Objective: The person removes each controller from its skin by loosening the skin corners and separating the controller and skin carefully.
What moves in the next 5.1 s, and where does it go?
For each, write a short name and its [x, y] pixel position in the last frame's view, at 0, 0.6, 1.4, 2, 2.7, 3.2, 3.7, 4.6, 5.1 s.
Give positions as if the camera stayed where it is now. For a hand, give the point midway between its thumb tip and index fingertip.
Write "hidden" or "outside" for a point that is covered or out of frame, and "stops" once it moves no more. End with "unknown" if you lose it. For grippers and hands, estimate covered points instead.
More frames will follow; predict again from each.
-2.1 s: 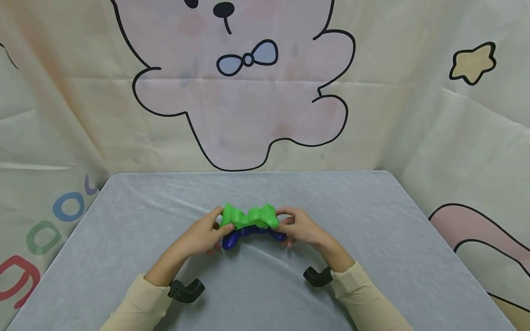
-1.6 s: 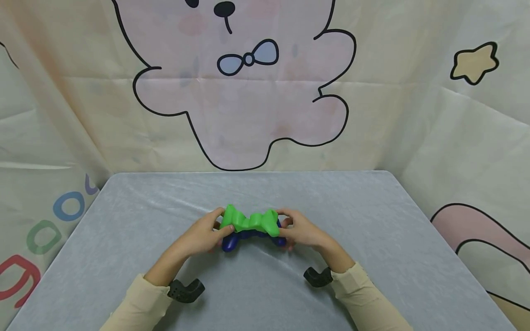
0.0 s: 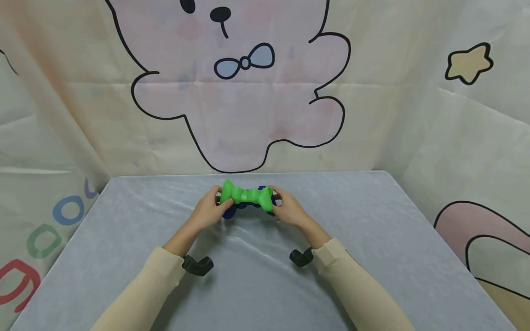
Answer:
green silicone controller skin: [247, 196] [246, 198] [251, 199] [253, 209] [243, 210] [254, 209] [245, 209] [268, 203] [296, 206]
left hand: [233, 198] [232, 199] [239, 196] [233, 204] [225, 203] [239, 205] [225, 199] [248, 196] [277, 203]
right hand: [271, 196] [269, 196] [281, 184] [274, 195] [271, 199] [277, 192] [268, 200] [295, 190] [318, 195]

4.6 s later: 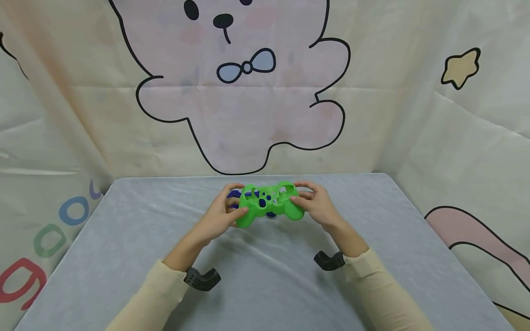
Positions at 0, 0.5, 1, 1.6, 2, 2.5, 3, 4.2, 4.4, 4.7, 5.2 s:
green silicone controller skin: [268, 202] [296, 206] [310, 205] [314, 214] stops
blue game controller: [247, 198] [247, 198] [247, 198] [247, 198] [247, 198] [247, 198] [247, 198] [255, 202] [254, 205] [254, 210] [254, 216]
left hand: [249, 197] [278, 204] [295, 206] [298, 218] [296, 217] [285, 207] [240, 198] [234, 203] [234, 207] [234, 213] [235, 218]
right hand: [296, 192] [319, 196] [331, 196] [335, 206] [334, 204] [316, 192] [288, 191] [273, 200] [274, 205] [275, 211] [274, 217]

